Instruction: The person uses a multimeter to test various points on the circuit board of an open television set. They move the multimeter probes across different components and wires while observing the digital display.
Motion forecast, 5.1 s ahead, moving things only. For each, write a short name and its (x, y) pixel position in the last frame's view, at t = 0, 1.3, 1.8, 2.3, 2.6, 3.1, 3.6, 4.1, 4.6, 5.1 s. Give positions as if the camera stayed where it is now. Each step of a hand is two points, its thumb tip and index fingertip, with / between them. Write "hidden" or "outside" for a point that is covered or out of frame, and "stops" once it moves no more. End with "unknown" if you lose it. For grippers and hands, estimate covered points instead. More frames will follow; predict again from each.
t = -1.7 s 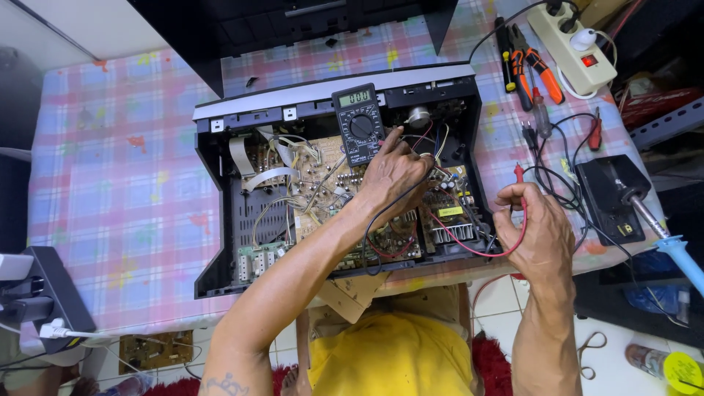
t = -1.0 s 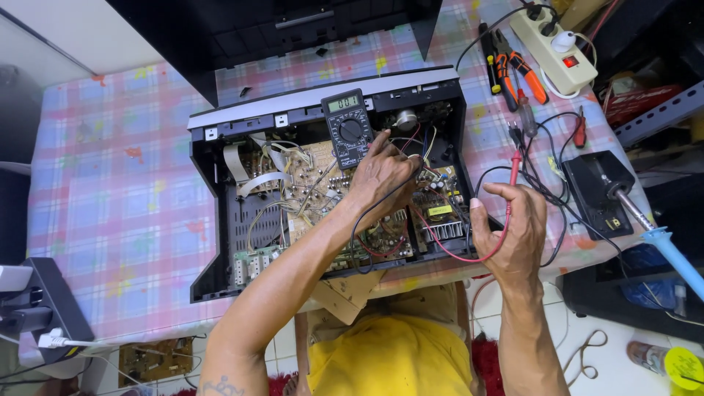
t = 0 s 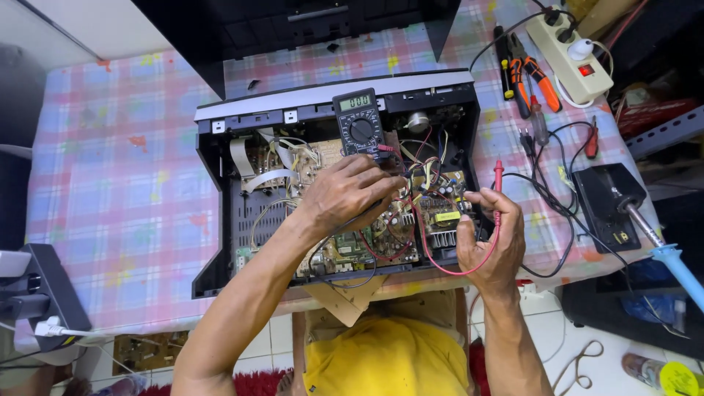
red multimeter probe: (498, 179) (460, 189) (448, 187) (491, 181) (427, 216) (333, 208) stops
black multimeter probe: (385, 196) (396, 180) (408, 182) (409, 171) (418, 168) (377, 168) (360, 182) (355, 190) (350, 197) hidden
screwdriver with clear handle and red collar: (538, 120) (538, 120) (538, 120) (538, 120) (538, 120) (541, 111) (571, 113) (569, 153) (568, 174) (467, 172)
left hand: (394, 191)/(400, 182) (386, 198)/(395, 198) (397, 210)/(413, 197) (397, 205)/(415, 190) (403, 211)/(424, 191) (363, 198)/(383, 187) (318, 208)/(368, 181) (446, 200)/(465, 168) (443, 197)/(451, 156) (413, 193)/(426, 182)
right hand: (467, 214)/(481, 190) (465, 214)/(451, 193) (454, 216)/(449, 204) (505, 218)/(505, 202) (442, 232)/(435, 220) (538, 126)/(548, 112) (570, 124)/(572, 119) (574, 170)/(577, 149) (582, 182)/(621, 157) (462, 176)/(462, 151)

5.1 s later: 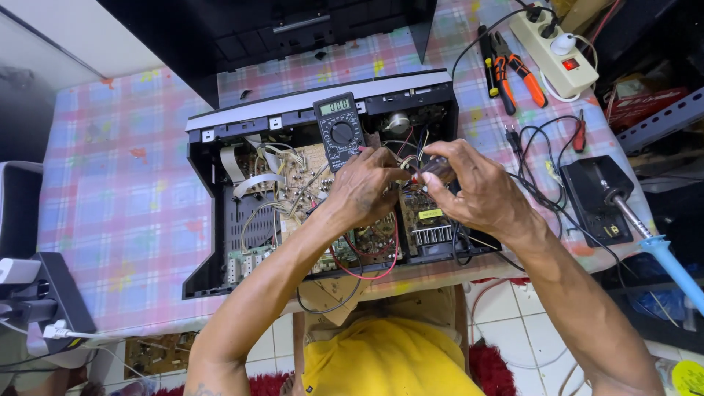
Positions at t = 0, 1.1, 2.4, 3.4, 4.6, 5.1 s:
screwdriver with clear handle and red collar: (433, 171) (412, 163) (406, 156) (405, 166) (424, 157) (426, 155)
left hand: (392, 194)/(405, 183) (395, 189)/(397, 173) (402, 176)/(400, 172) (410, 182)/(411, 137) (419, 181)/(421, 128) (421, 178)/(430, 138)
right hand: (429, 175)/(427, 151) (404, 168)/(397, 144) (406, 159)/(405, 147) (410, 174)/(402, 151) (556, 44)/(567, 35) (553, 36)/(553, 28)

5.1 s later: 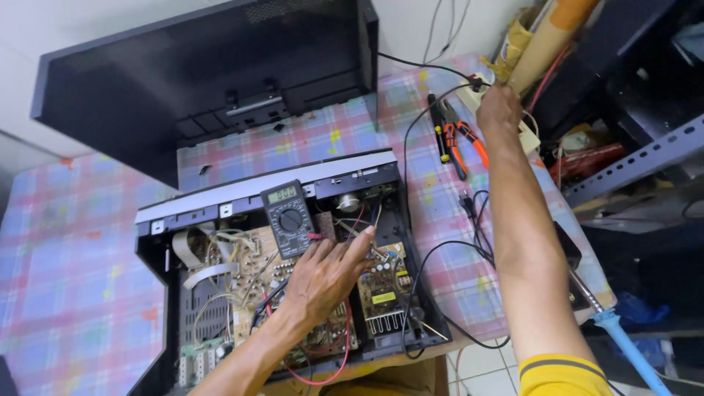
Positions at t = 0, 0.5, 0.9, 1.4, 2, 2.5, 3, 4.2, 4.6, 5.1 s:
screwdriver with clear handle and red collar: (364, 249) (363, 244) (361, 240) (346, 258) (338, 266) (339, 260) (342, 261) (339, 265) (363, 276) (423, 249)
black power plug: (489, 92) (493, 85) (446, 215) (447, 238) (447, 238) (447, 238) (447, 238) (447, 238) hidden hidden
left hand: (368, 261)/(369, 228) (359, 265)/(366, 230) (364, 259)/(356, 227) (361, 265)/(350, 236) (354, 263)/(347, 223) (352, 263)/(343, 252) (340, 265)/(343, 250) (347, 267)/(347, 249) (343, 263)/(351, 258) (358, 253)/(356, 248)
right hand: (496, 99)/(496, 91) (496, 82)/(513, 74) (448, 202)/(462, 187) (337, 256)/(329, 242) (329, 256)/(321, 226) (328, 263)/(325, 233) (342, 270)/(328, 247) (340, 275)/(326, 253) (355, 274)/(342, 243) (412, 240)/(411, 223)

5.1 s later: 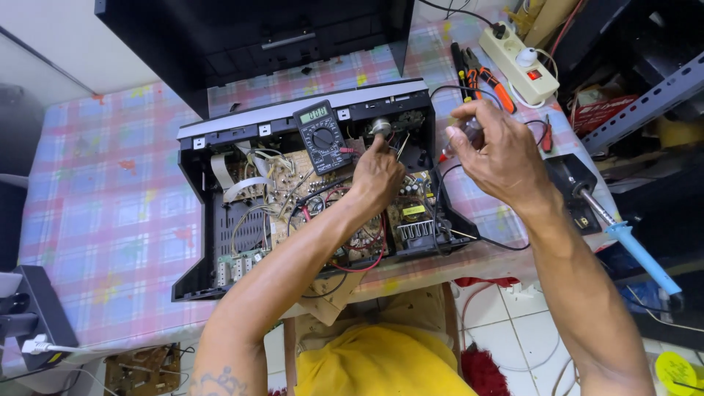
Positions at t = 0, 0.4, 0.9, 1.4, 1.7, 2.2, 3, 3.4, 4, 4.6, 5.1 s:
screwdriver with clear handle and red collar: (464, 137) (458, 140) (460, 141) (457, 140) (455, 141) (449, 142) (450, 150) (458, 156) (456, 152) (452, 148) (448, 149)
left hand: (386, 178)/(383, 177) (387, 180)/(382, 178) (385, 178)/(381, 175) (386, 177)/(382, 175) (385, 178)/(382, 176) (388, 177)/(382, 174) (390, 181)/(386, 172) (417, 138)/(417, 129) (428, 144)/(429, 145) (435, 163)/(435, 163) (436, 164)/(435, 163)
right hand: (455, 131)/(455, 112) (445, 136)/(446, 123) (448, 138)/(447, 125) (446, 139)/(447, 126) (438, 137)/(448, 126) (439, 146)/(451, 136) (449, 159)/(444, 141) (454, 159)/(453, 142) (455, 159)/(456, 137) (443, 155)/(448, 144) (442, 158)/(440, 142)

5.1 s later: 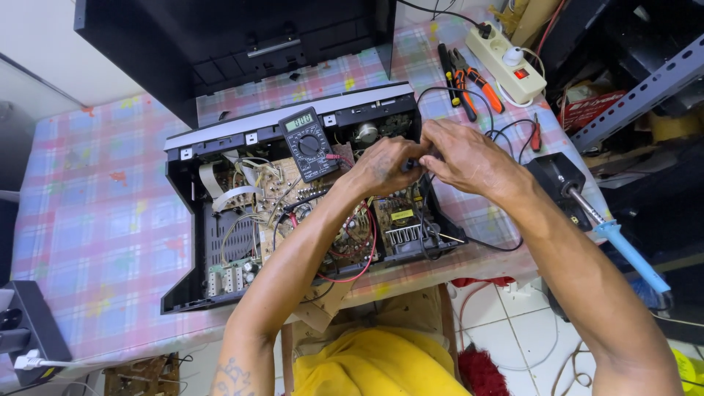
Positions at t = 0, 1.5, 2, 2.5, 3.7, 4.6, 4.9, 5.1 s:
left hand: (422, 170)/(421, 168) (435, 166)/(433, 141) (442, 169)/(428, 142) (432, 169)/(428, 116) (436, 179)/(431, 155) (434, 180)/(427, 156) (431, 180)/(423, 161) (430, 182)/(422, 168)
right hand: (427, 163)/(425, 148) (417, 149)/(425, 141) (421, 156)/(427, 145) (422, 162)/(428, 123) (424, 151)/(422, 140) (425, 149)/(423, 144) (423, 155)/(421, 142) (424, 159)/(414, 143)

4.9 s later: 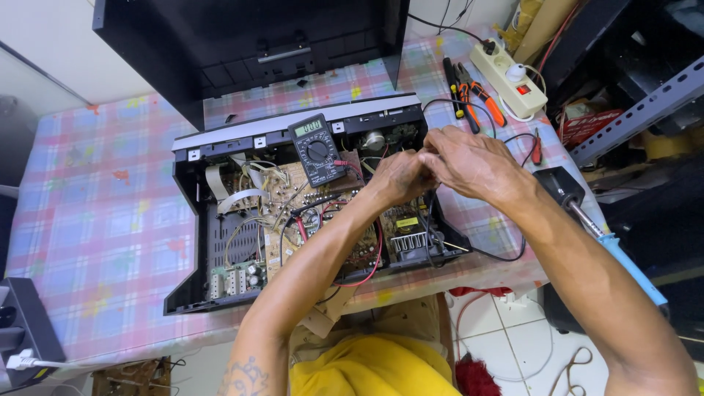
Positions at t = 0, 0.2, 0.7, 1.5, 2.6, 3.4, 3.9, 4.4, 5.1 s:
screwdriver with clear handle and red collar: (431, 163) (431, 163) (437, 166) (478, 168) (482, 169) (484, 171) (487, 167) (506, 165) (483, 191)
left hand: (436, 190)/(429, 171) (435, 192)/(427, 178) (433, 188)/(434, 164) (429, 181)/(431, 179) (430, 188)/(430, 182) (428, 181)/(429, 176) (407, 150)/(411, 143) (433, 227)/(413, 224) (486, 318)/(492, 277)
right hand: (431, 166)/(429, 153) (433, 169)/(423, 154) (441, 167)/(430, 150) (476, 167)/(465, 140) (479, 163)/(472, 139) (482, 165)/(475, 143) (485, 167)/(480, 138) (486, 175)/(492, 146) (505, 188)/(492, 193)

